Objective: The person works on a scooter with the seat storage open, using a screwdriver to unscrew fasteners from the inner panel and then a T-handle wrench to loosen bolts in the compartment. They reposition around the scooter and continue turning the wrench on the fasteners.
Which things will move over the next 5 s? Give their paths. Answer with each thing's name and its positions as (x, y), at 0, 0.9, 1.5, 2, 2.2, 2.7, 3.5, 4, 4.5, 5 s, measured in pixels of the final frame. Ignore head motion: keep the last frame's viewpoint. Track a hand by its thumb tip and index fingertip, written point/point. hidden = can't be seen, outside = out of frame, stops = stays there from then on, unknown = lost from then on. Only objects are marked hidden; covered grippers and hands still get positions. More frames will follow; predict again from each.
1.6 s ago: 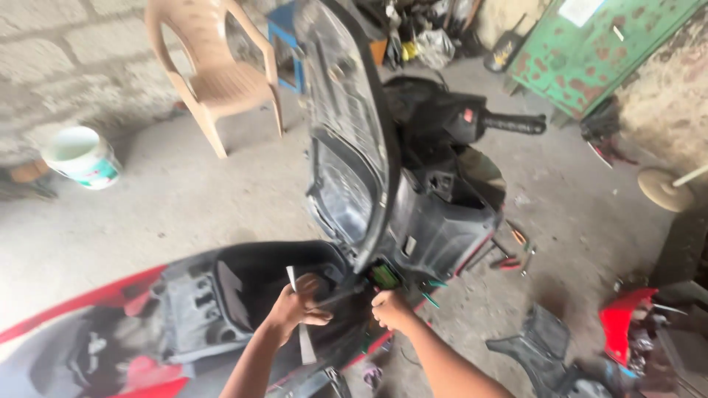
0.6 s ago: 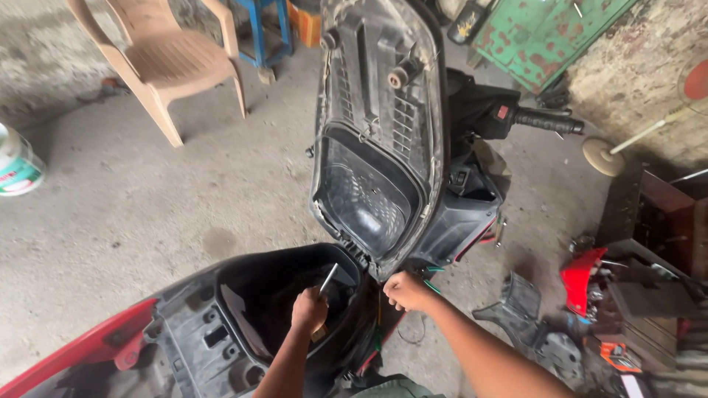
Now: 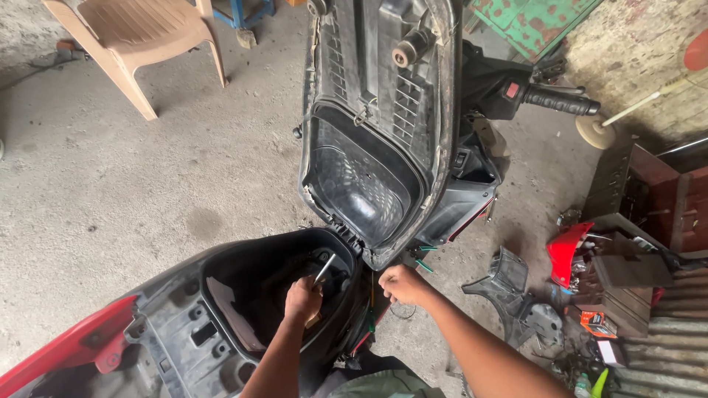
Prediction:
steel T-handle socket wrench: (316, 281) (299, 276) (298, 261) (293, 248) (289, 256) (293, 269) (300, 242) (305, 225) (305, 249) (295, 263)
left hand: (319, 285)/(319, 283) (315, 270)/(319, 269) (312, 274)/(308, 252) (307, 253)/(301, 242) (301, 257)/(291, 251) (310, 272)/(310, 275) (316, 245)/(305, 244) (314, 217)/(302, 219) (313, 246)/(314, 242) (304, 259)/(305, 256)
right hand: (384, 284)/(382, 287) (316, 292)/(323, 279) (316, 274)/(318, 270) (308, 254)/(314, 256) (303, 256)/(312, 260) (286, 276)/(292, 263) (344, 267)/(332, 242) (343, 282)/(341, 284) (339, 285)/(347, 286) (346, 325)/(339, 282)

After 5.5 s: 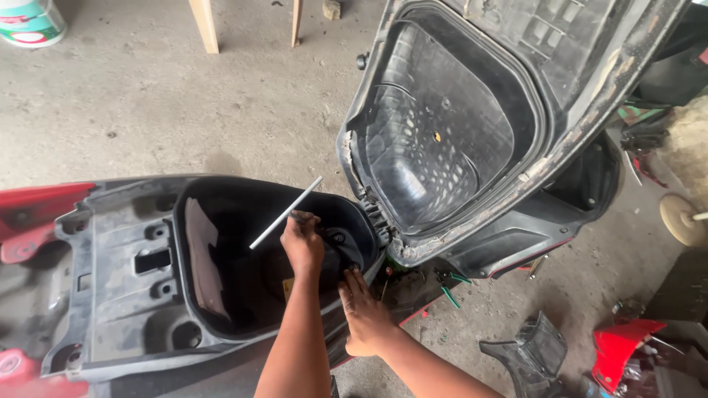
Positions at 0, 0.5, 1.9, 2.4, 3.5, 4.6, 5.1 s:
steel T-handle socket wrench: (300, 222) (294, 224) (277, 189) (274, 200) (288, 193) (292, 181) (294, 182)
left hand: (308, 219)/(310, 218) (304, 218)/(305, 219) (306, 196)/(303, 192) (306, 189)/(298, 176) (312, 192)/(305, 192) (309, 186)/(309, 181) (318, 188)/(309, 191)
right hand: (356, 333)/(345, 280) (362, 332)/(345, 281) (256, 193)/(264, 160) (266, 165)/(284, 127) (339, 263)/(349, 272) (316, 186)/(304, 166) (299, 184)/(293, 173)

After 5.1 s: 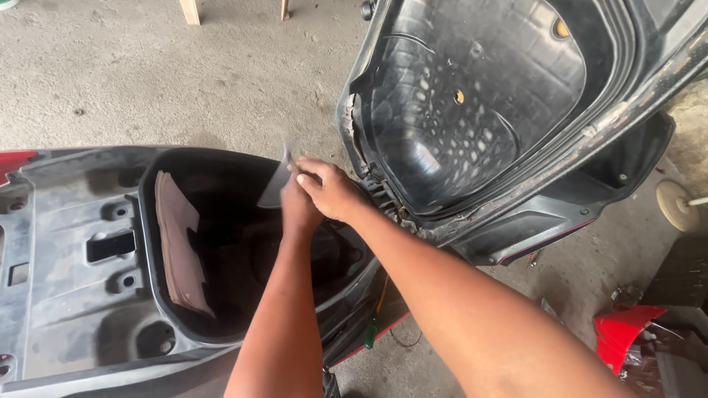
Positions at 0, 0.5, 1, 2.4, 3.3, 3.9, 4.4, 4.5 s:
steel T-handle socket wrench: (293, 175) (299, 181) (322, 180) (303, 188) (309, 189) (298, 184) (313, 194) (311, 191)
left hand: (320, 182)/(309, 185) (328, 191)/(318, 187) (332, 202)/(332, 194) (324, 194)/(323, 194) (329, 194)/(319, 189) (314, 197)/(316, 194) (333, 212)/(335, 209) (327, 207)/(328, 203)
right hand: (299, 178)/(292, 164) (296, 178)/(293, 172) (310, 186)/(310, 187) (310, 193)/(301, 183) (302, 192)/(301, 176) (340, 150)/(339, 144) (326, 139)/(337, 93) (341, 181)/(346, 160)

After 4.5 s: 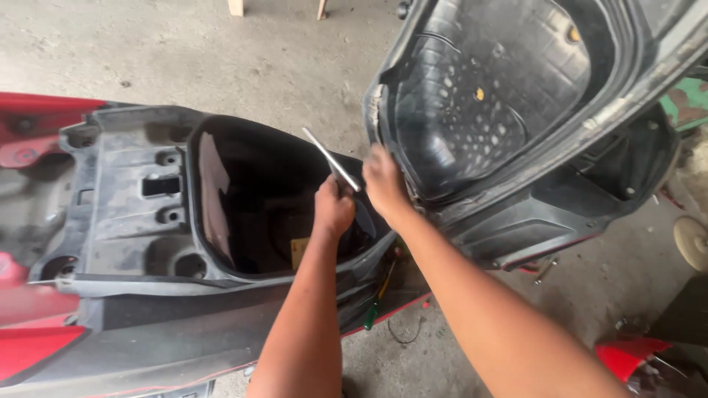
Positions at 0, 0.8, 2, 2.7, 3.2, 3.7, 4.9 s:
steel T-handle socket wrench: (335, 174) (312, 148) (292, 153) (290, 150) (289, 148) (308, 161) (338, 220)
left hand: (349, 191)/(350, 187) (320, 146)/(315, 158) (300, 144)/(301, 156) (297, 141)/(300, 149) (298, 139)/(300, 153) (311, 161)/(308, 165) (349, 215)/(324, 216)
right hand: (365, 167)/(372, 148) (358, 248)/(358, 243) (346, 214)/(351, 210) (335, 202)/(343, 204) (327, 185)/(332, 177) (309, 171)/(307, 166) (334, 224)/(327, 198)

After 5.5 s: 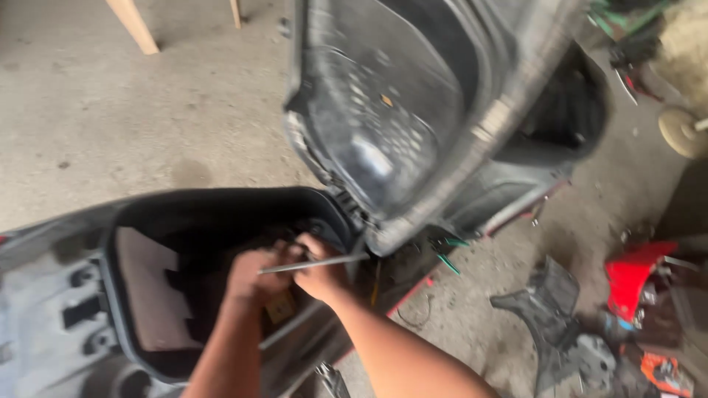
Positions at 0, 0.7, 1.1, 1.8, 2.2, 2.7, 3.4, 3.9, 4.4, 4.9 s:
steel T-handle socket wrench: (303, 262) (397, 327) (452, 368) (412, 364) (421, 350) (412, 354) stops
left hand: (290, 268)/(284, 252) (335, 287)/(295, 272) (303, 294)/(276, 301) (420, 394)/(411, 390) (425, 359)/(419, 373) outside (518, 276)/(515, 284) (612, 204)/(602, 212) (685, 190)/(669, 190) outside
right hand: (297, 260)/(300, 243) (477, 335)/(464, 348) (474, 359)/(467, 370) (438, 367)/(441, 381) (439, 382)/(438, 385) outside (550, 251)/(533, 251) (640, 196)/(610, 197) outside outside

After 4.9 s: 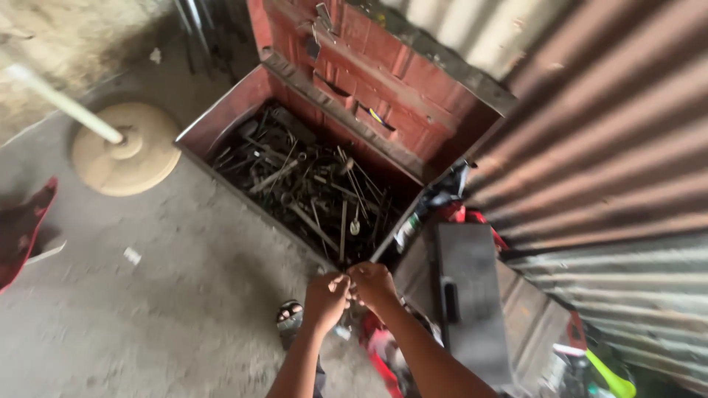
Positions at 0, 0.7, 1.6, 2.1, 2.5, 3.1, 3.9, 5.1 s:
steel T-handle socket wrench: hidden hidden (355, 172) (349, 146) (306, 141) (440, 289) outside outside
left hand: (348, 278)/(351, 280) (324, 181)/(326, 174) (350, 177)/(349, 189) (340, 158)/(340, 161) (295, 152)/(299, 158) (432, 291)/(431, 292) outside outside
right hand: (354, 270)/(347, 275) (343, 202)/(354, 184) (315, 217)/(325, 207) (339, 237)/(343, 199) (378, 316)/(379, 286) (411, 363)/(405, 366) outside outside

